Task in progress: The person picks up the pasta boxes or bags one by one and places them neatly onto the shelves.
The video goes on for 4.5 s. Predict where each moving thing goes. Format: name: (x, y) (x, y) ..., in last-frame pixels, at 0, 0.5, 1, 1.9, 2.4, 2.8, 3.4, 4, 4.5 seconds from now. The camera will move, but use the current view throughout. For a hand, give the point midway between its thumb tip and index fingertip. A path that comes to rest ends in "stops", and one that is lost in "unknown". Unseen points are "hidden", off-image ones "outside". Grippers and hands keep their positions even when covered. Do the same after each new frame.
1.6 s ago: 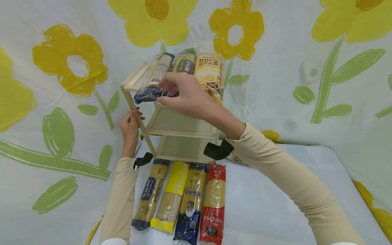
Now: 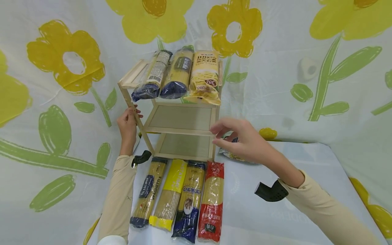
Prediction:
red spaghetti pack: (212, 201) (212, 201) (212, 201) (212, 201) (212, 201) (211, 198) (214, 198) (219, 196) (216, 197)
right hand: (210, 137) (220, 146) (223, 164) (217, 198) (214, 210) (210, 210) (215, 210) (222, 206) (217, 210)

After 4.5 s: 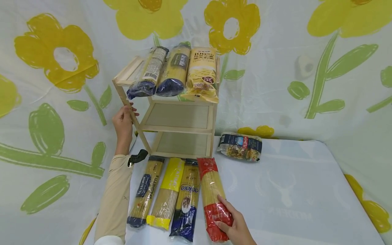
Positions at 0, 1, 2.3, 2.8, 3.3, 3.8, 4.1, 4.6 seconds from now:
red spaghetti pack: (214, 197) (208, 179) (202, 125) (201, 119) (200, 122) stops
right hand: (215, 209) (210, 193) (198, 131) (196, 124) (197, 128) (206, 136) (215, 139) (233, 140)

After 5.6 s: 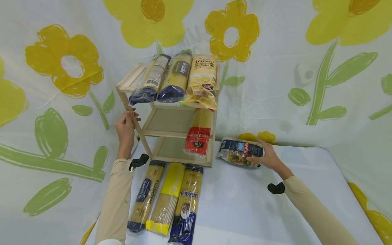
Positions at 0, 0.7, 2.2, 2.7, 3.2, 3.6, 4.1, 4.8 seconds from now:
dark blue bag of tricolor pasta: (241, 152) (239, 151) (240, 173) (241, 180) (241, 184) (238, 181) (212, 158) (172, 134)
right hand: (252, 149) (249, 151) (252, 172) (253, 182) (257, 184) (259, 180) (234, 157) (193, 131)

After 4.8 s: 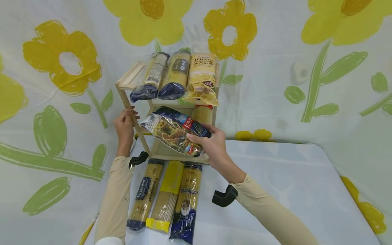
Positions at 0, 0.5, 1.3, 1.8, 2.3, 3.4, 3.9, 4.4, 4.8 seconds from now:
dark blue bag of tricolor pasta: (175, 130) (169, 116) (168, 118) (168, 115) (171, 117) (174, 117) stops
left hand: (131, 109) (132, 109) (132, 110) (131, 110) (132, 110) (147, 154) (174, 184) (185, 206) (189, 220)
right hand: (194, 128) (180, 112) (176, 119) (167, 115) (175, 125) (211, 109) stops

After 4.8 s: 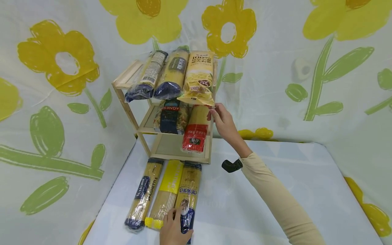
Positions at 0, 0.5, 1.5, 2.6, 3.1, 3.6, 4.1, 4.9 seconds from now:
blue Ankara spaghetti pack: (187, 200) (188, 199) (187, 198) (186, 169) (193, 161) (199, 158) stops
left hand: (187, 220) (184, 221) (181, 220) (180, 184) (191, 166) (196, 161) (196, 160) (167, 177)

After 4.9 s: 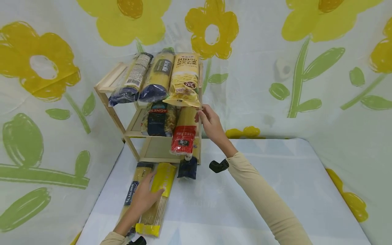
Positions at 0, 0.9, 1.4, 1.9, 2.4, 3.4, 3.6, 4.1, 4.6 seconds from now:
yellow spaghetti pack: (157, 199) (157, 199) (159, 197) (161, 197) (160, 192) (159, 165) (161, 160) (163, 152) (168, 152)
left hand: (157, 181) (155, 211) (156, 212) (155, 211) (154, 207) (155, 175) (156, 168) (162, 159) (167, 161)

